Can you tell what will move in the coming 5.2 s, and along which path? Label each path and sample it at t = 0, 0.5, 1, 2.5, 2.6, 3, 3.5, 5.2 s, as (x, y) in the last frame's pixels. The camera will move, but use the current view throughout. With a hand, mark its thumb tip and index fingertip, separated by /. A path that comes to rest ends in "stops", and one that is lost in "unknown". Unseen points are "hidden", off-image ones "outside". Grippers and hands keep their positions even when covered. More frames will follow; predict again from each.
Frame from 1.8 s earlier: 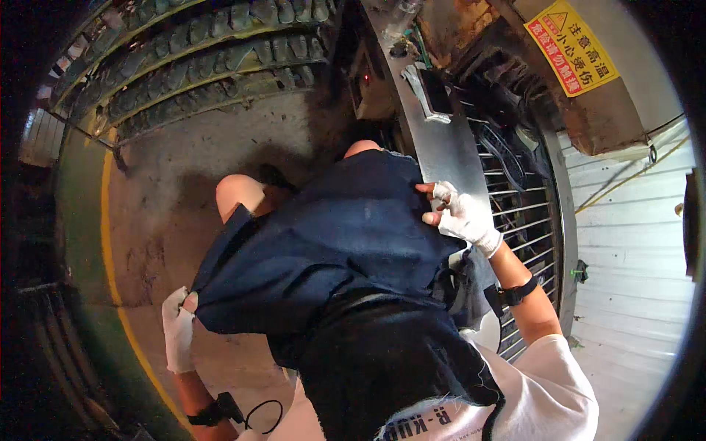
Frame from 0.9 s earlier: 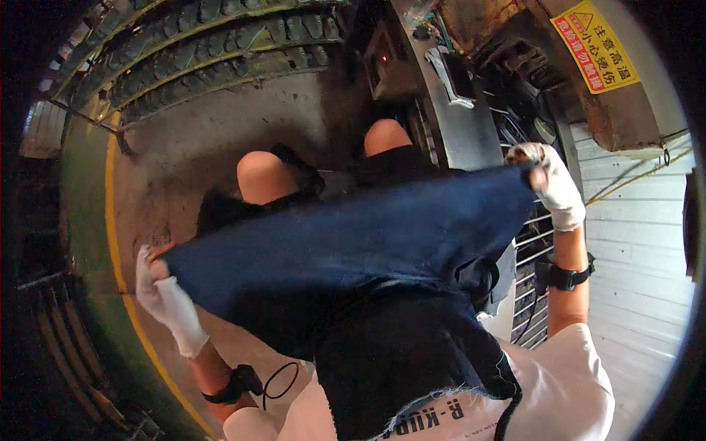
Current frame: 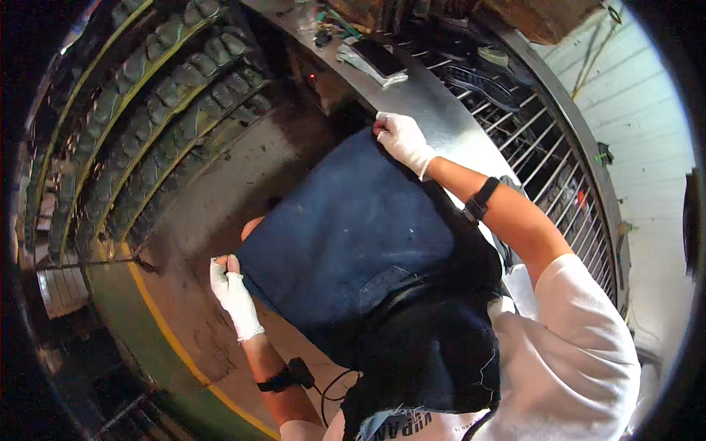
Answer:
black rubber shoe sole: (482, 86) (473, 85) (479, 84) (379, 183) (388, 180) (390, 194) (392, 139) (350, 128)
black leather shoe upper on green last: (503, 65) (503, 65) (503, 65) (492, 89) (510, 107) (511, 118) (415, 207) (408, 180)
left hand: (234, 258)/(235, 263) (236, 232)/(233, 235) (306, 170)/(308, 165) (388, 213)/(390, 219) (394, 210)/(396, 216) (377, 211)/(359, 190) (343, 154)/(369, 144) (310, 131)/(354, 109)
right hand: (377, 134)/(376, 130) (475, 111)/(478, 89) (496, 115)/(494, 104) (478, 86)/(481, 76) (491, 95)/(498, 81) (503, 111)/(502, 112) (441, 191)/(415, 164) (424, 167)/(396, 207)

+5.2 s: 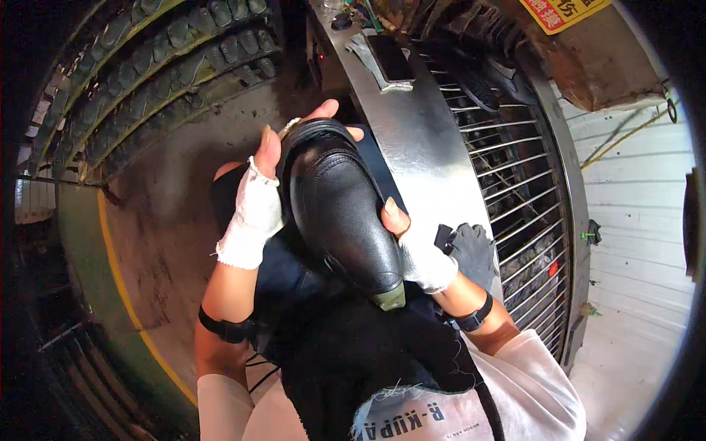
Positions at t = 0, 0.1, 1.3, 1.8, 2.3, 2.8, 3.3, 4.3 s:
black rubber shoe sole: (314, 127) (320, 126) (294, 213) (405, 165) (264, 141) (347, 209) (356, 246) (327, 157)
black leather shoe upper on green last: (344, 215) (347, 215) (293, 268) (401, 255) (345, 193) (400, 233) (386, 326) (325, 182)
left hand: (262, 120)/(332, 105) (263, 121)/(333, 103) (215, 274)/(266, 181) (402, 242)/(375, 153) (342, 172)/(280, 117) (361, 251)/(325, 183) (333, 252)/(348, 212) (326, 202)/(314, 162)
right hand: (388, 194)/(345, 226) (390, 193)/(346, 224) (338, 266)/(336, 224) (385, 249)/(382, 109) (380, 279)/(395, 165) (425, 219)/(414, 194) (403, 205)/(375, 174) (343, 191)/(349, 170)

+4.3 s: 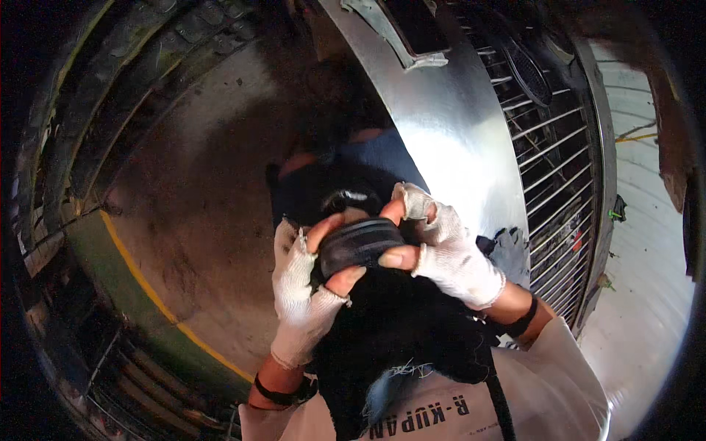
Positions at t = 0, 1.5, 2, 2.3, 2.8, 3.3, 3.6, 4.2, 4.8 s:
black rubber shoe sole: (359, 229) (425, 328) (402, 327) (364, 278) (358, 291) (389, 270) (363, 270) (511, 225) hidden
black leather shoe upper on green last: (360, 254) (434, 401) (413, 384) (360, 336) (378, 374) (382, 342) (403, 351) (531, 251) hidden
left hand: (363, 268)/(339, 222) (393, 382)/(358, 433) (350, 402)/(360, 426) (249, 286)/(313, 229) (320, 383)/(313, 277) (295, 331)/(367, 250) (351, 358)/(292, 274) (404, 290)/(408, 222) (331, 261)/(340, 235)
right hand: (386, 274)/(389, 232) (535, 377)/(472, 331) (473, 351)/(420, 335) (436, 368)/(411, 305) (383, 384)/(387, 310) (421, 346)/(418, 262) (399, 377)/(431, 310) (554, 233)/(541, 203) (523, 126)/(528, 109)

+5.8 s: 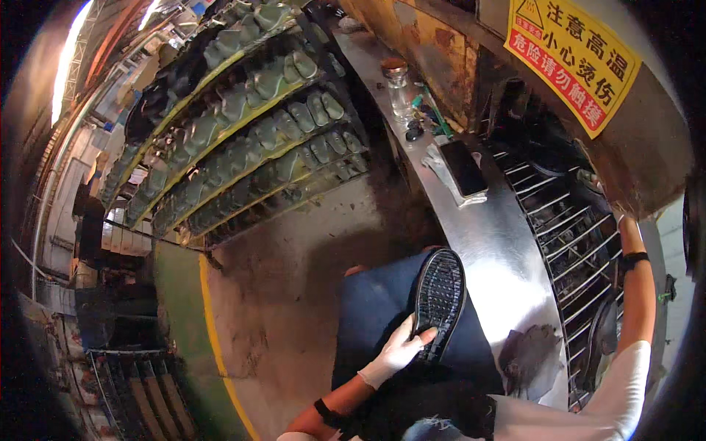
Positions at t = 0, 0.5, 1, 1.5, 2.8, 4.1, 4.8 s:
black rubber shoe sole: (438, 303) (432, 297) (427, 322) (438, 302) (398, 271) (380, 332) (441, 331)
black leather shoe upper on green last: (596, 193) (592, 205) (512, 326) (399, 376) (403, 355) (375, 374) (434, 391)
left hand: (427, 328)/(429, 313) (426, 320)/(427, 305) (407, 309)/(412, 287) (349, 303)/(408, 269) (351, 273)/(404, 241) (330, 376)/(344, 295) (447, 372)/(445, 303)
right hand: (589, 195)/(593, 183) (594, 214)/(598, 192) (543, 302)/(538, 262) (454, 356)/(435, 335) (459, 319)/(425, 325) (419, 365)/(425, 338) (436, 360)/(421, 321)

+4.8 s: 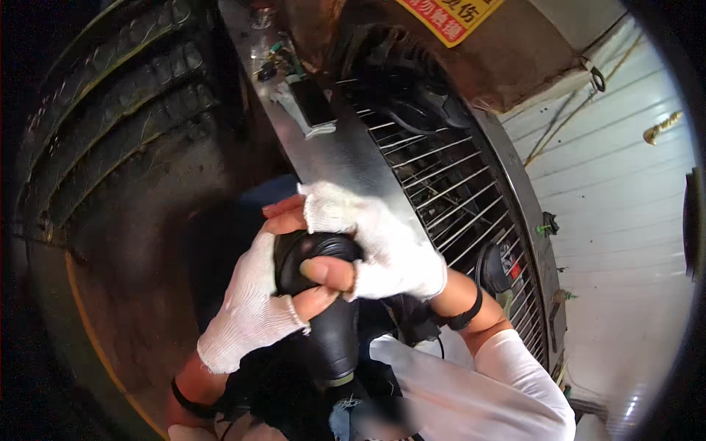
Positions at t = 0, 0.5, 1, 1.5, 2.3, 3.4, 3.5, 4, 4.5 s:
black rubber shoe sole: (309, 239) (220, 224) (270, 235) (274, 256) (266, 222) (343, 249) (340, 217) (274, 238) (287, 258)
black leather shoe upper on green last: (325, 314) (284, 246) (318, 240) (302, 324) (265, 234) (281, 242) (303, 262) (243, 285) (277, 310)
left hand: (332, 297)/(306, 215) (288, 237)/(220, 186) (346, 305)/(267, 229) (257, 310)/(276, 287) (271, 248)/(251, 215) (279, 306)/(231, 243) (285, 305)/(216, 257) (204, 290)/(177, 267) (204, 285)/(264, 247)
right hand: (313, 279)/(281, 228) (307, 305)/(320, 215) (338, 307)/(347, 225) (286, 224)/(286, 201) (280, 231)/(285, 220) (398, 185)/(306, 184) (406, 180)/(313, 182) (353, 290)/(308, 272) (299, 326)/(301, 239)

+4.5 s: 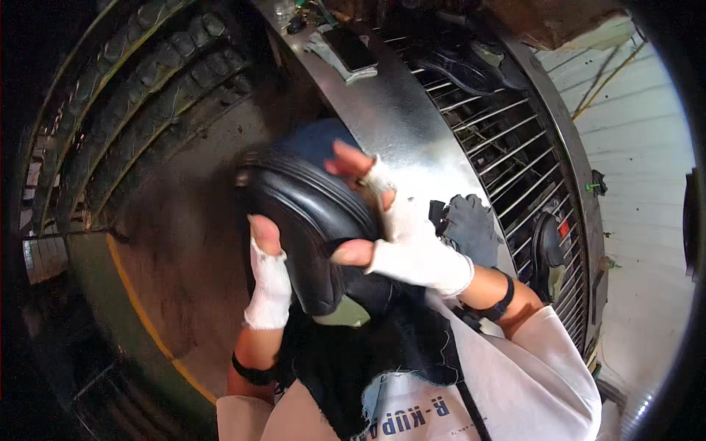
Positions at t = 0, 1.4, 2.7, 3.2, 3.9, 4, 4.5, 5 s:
black rubber shoe sole: (325, 187) (292, 147) hidden hidden hidden hidden hidden (535, 278)
black leather shoe upper on green last: (314, 243) (335, 148) hidden hidden hidden hidden hidden (550, 276)
black rubber shoe sole: (463, 73) (463, 73) (453, 82) (349, 189) (339, 182) (342, 186) (323, 255) (305, 207)
black leather shoe upper on green last: (500, 64) (500, 64) (500, 64) (516, 81) (495, 91) (498, 103) (359, 206) (342, 189)
left hand: (240, 217)/(305, 182) (302, 212)/(297, 183) (322, 200)/(333, 200) (337, 201)/(336, 187) (329, 199)/(325, 186) (321, 197)/(318, 185) (314, 140)/(339, 134) (296, 148)/(298, 136)
right hand: (335, 257)/(341, 169) (356, 173)/(350, 170) (456, 104)/(467, 115) (477, 87)/(483, 67) (495, 103)/(505, 85) (495, 112)/(505, 87) (392, 247)/(374, 234) (369, 170)/(337, 185)

